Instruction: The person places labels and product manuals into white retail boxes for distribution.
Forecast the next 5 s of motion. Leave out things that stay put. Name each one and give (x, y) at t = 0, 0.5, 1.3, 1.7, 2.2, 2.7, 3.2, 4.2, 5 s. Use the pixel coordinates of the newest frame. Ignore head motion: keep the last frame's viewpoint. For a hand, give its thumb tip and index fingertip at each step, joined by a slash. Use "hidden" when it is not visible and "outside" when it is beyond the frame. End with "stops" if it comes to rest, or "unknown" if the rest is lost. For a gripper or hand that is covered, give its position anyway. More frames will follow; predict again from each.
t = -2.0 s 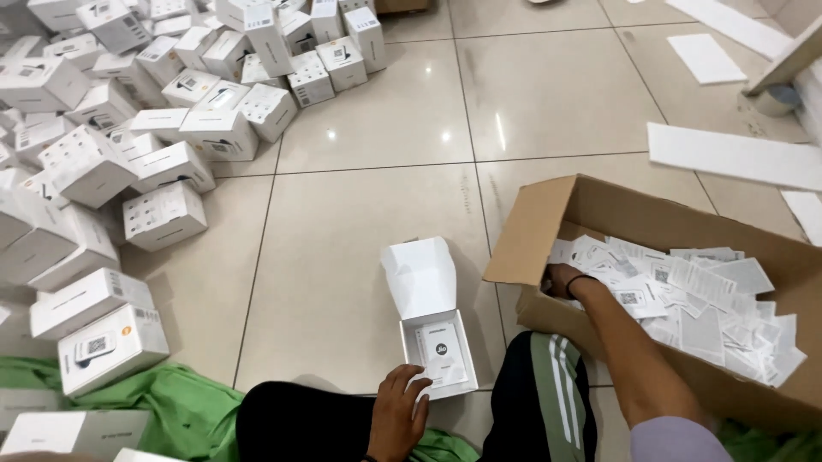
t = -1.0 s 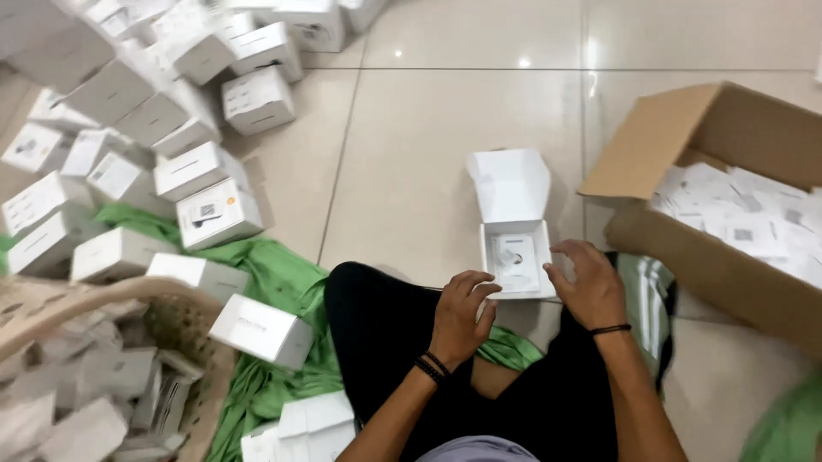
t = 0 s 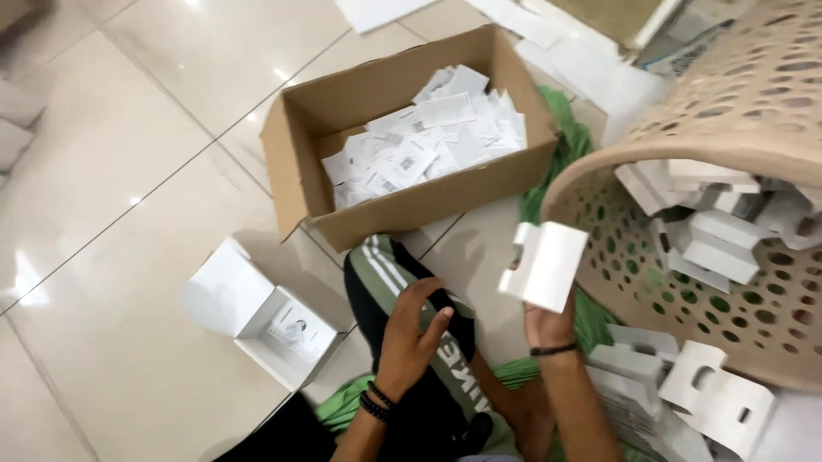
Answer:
folded white cardboard tray insert: (545, 264) (287, 332) (286, 328) (286, 335) (286, 335) (286, 335) (286, 335) hidden hidden
white cardboard cover insert: hidden hidden hidden hidden hidden outside outside (291, 315) (282, 328)
left hand: (448, 312)/(438, 284) (240, 343)/(219, 327) (262, 332)/(245, 324) outside outside outside outside (275, 364)/(220, 337) (278, 366)/(220, 341)
right hand: (561, 267)/(546, 245) (317, 295)/(314, 309) (315, 345)/(310, 333) outside outside outside outside (299, 286)/(298, 274) (309, 326)/(290, 288)

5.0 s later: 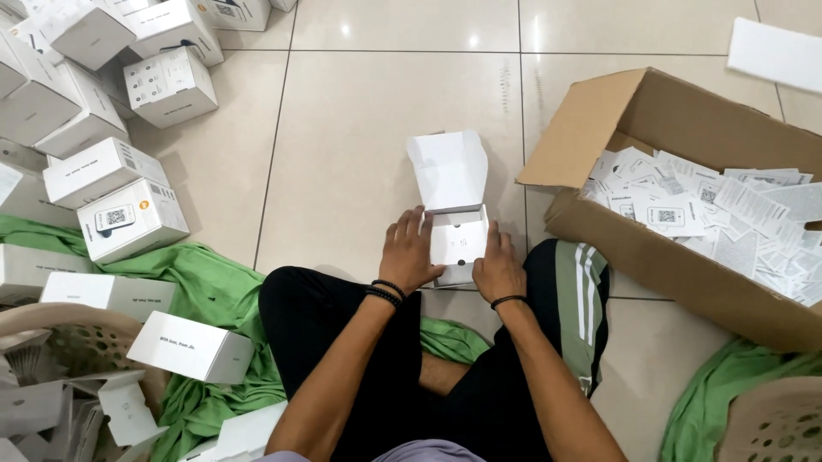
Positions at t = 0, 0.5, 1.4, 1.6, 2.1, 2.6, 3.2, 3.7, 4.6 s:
white retail box: (457, 241) (451, 234) (448, 249) (446, 244) (450, 254) (454, 240) (455, 254) (475, 229) hidden
white retail box: (132, 221) (132, 221) (132, 221) (132, 221) (132, 221) (132, 221) (132, 221) (132, 221) (411, 249)
left hand: (441, 267)/(427, 213) (456, 256)/(456, 215) (435, 225)/(419, 200) (389, 177)/(414, 186) (435, 240)/(416, 216) (397, 226)/(412, 209) (411, 253)/(424, 230) (274, 190)/(247, 174) (389, 235)/(364, 227)
right hand: (481, 261)/(495, 222) (482, 264)/(491, 228) (476, 250)/(488, 226) (485, 166)/(468, 181) (483, 219)/(476, 215) (509, 241)/(495, 219) (497, 270)/(483, 236) (463, 292)/(458, 278) (442, 250)/(462, 232)

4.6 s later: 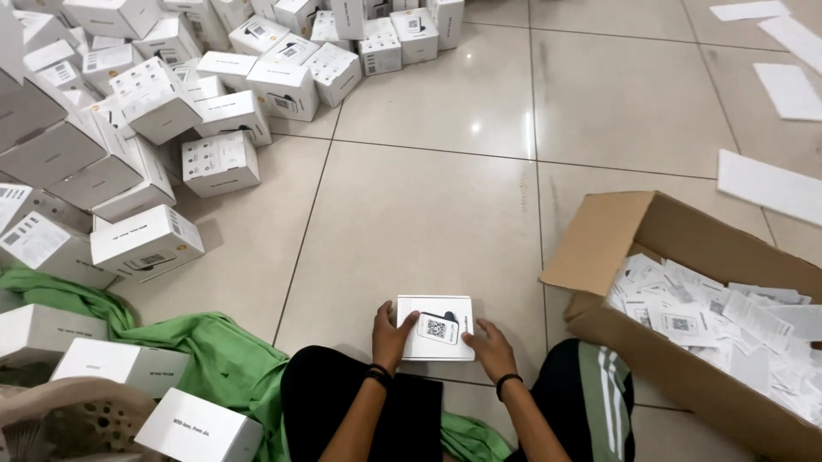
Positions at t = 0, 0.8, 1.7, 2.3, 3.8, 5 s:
white retail box: (434, 327) (450, 329) (480, 314) (487, 318) (487, 318) (497, 316)
QR code label and leaflets: hidden hidden hidden (629, 257) (600, 285) (494, 323)
left hand: (416, 313)/(390, 301) (424, 321)/(405, 296) (458, 256)/(441, 270) (470, 285)/(456, 260) (606, 284)/(602, 271) (510, 329)/(501, 303)
right hand: (467, 332)/(485, 314) (490, 342)/(499, 336) (661, 256)/(663, 247) (646, 250)/(652, 248) (661, 256)/(669, 254) (640, 280)/(645, 270)

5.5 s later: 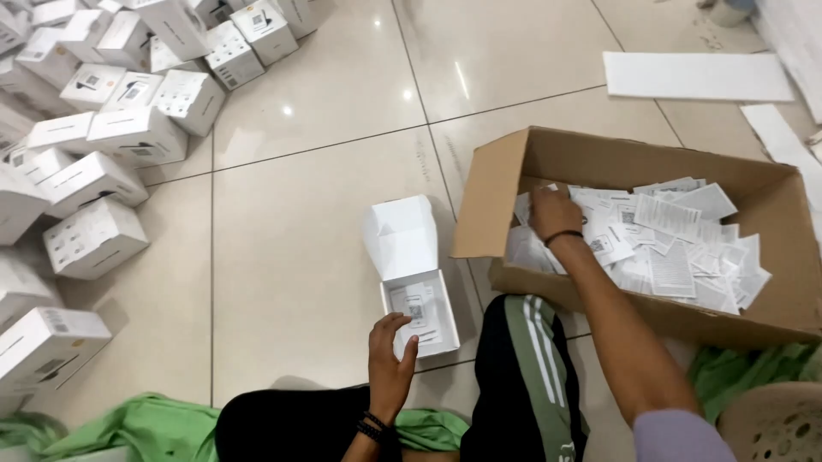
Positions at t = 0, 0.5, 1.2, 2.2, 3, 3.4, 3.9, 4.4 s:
white cardboard cover insert: hidden hidden hidden hidden hidden outside outside (357, 375)
folded white cardboard tray insert: hidden hidden hidden (701, 418) (421, 307) (427, 311) (427, 311) hidden
left hand: (415, 338)/(408, 320) (456, 370)/(451, 351) outside (636, 451)/(640, 416) (400, 299)/(411, 281) outside outside (352, 392)/(319, 340)
right hand: (536, 204)/(537, 202) (491, 332)/(497, 311) outside (682, 433)/(707, 429) (433, 376)/(426, 347) outside outside (411, 335)/(400, 302)

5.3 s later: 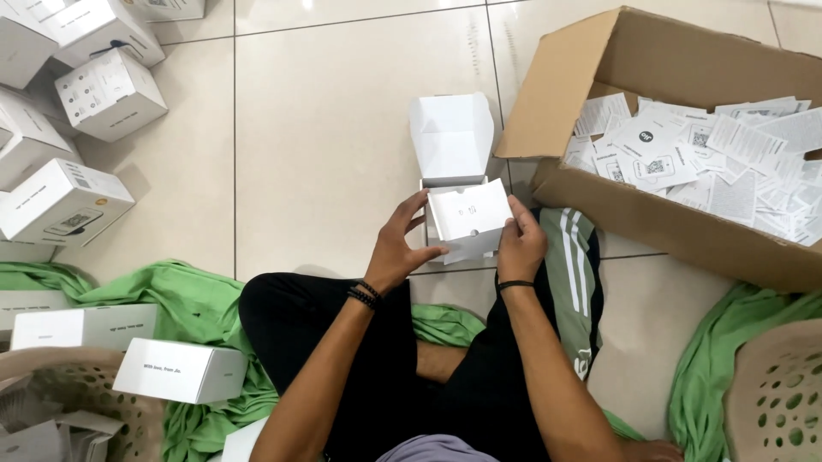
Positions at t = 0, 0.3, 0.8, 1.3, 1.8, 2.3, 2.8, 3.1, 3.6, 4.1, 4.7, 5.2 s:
white retail box: (457, 213) (457, 213) (454, 215) (453, 211) (455, 206) (442, 221) (447, 267) (449, 242) (444, 245) (440, 245) outside outside
white retail box: (110, 94) (110, 94) (110, 94) (110, 94) (110, 94) (110, 94) (110, 94) (110, 94) (110, 94) (110, 94) (110, 94) (202, 93)
white cardboard cover insert: (469, 218) (463, 217) (454, 220) (457, 215) (443, 221) (443, 221) hidden hidden hidden hidden hidden hidden
left hand: (447, 252)/(427, 190) (441, 231)/(432, 179) (429, 240)/(425, 196) (447, 239)/(452, 195) (421, 130)/(426, 139) (364, 185)/(393, 170) (378, 242)/(384, 229) (392, 218)/(398, 200) (374, 267)/(379, 232) (436, 267)/(401, 238) (217, 110)/(180, 97) (246, 111)/(216, 93)
right hand: (511, 218)/(512, 197) (498, 224)/(502, 201) (485, 236)/(487, 206) (471, 250)/(488, 201) (509, 124)/(483, 137) (500, 170)/(466, 172) (468, 210)/(454, 208) (470, 203)/(446, 195) (503, 223)/(473, 212) (462, 277)/(458, 240) (363, 184)/(380, 140) (362, 169)/(375, 138)

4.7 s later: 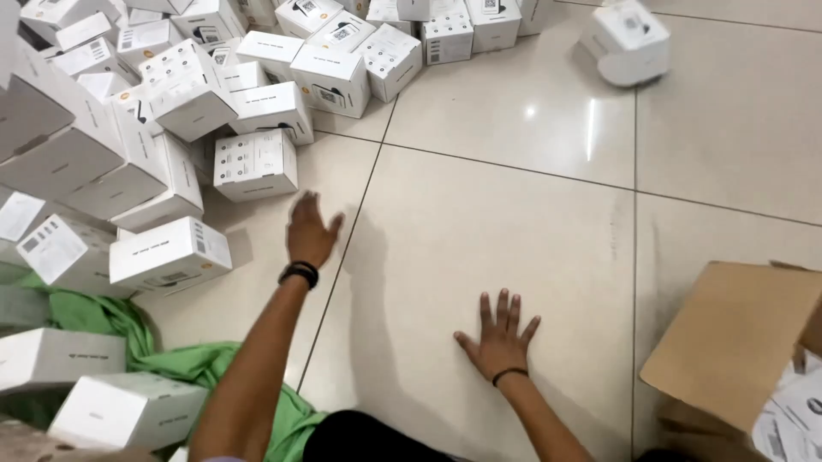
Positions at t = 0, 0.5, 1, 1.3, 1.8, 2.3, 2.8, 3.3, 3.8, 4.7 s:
white retail box: (254, 164) (331, 188) (457, 387) (476, 426) (478, 440) (499, 442) (521, 461) outside (527, 439) outside
white manual with round logo: (802, 408) (802, 408) (802, 408) (802, 408) (802, 408) (802, 408) (802, 408) (802, 408) (816, 390) (743, 435)
left hand: (342, 215)/(313, 193) (365, 220)/(343, 193) (447, 403)/(409, 363) (442, 443)/(428, 395) (454, 429)/(427, 393) (466, 417)/(452, 368) outside (494, 386)/(444, 343) (503, 391)/(498, 386) outside/(762, 450)
right hand: (456, 335)/(487, 294) (460, 319)/(484, 291) (489, 385)/(493, 369) (530, 429)/(520, 395) outside (526, 461)/(552, 423) outside/(550, 440) outside outside (821, 398)/(809, 381)

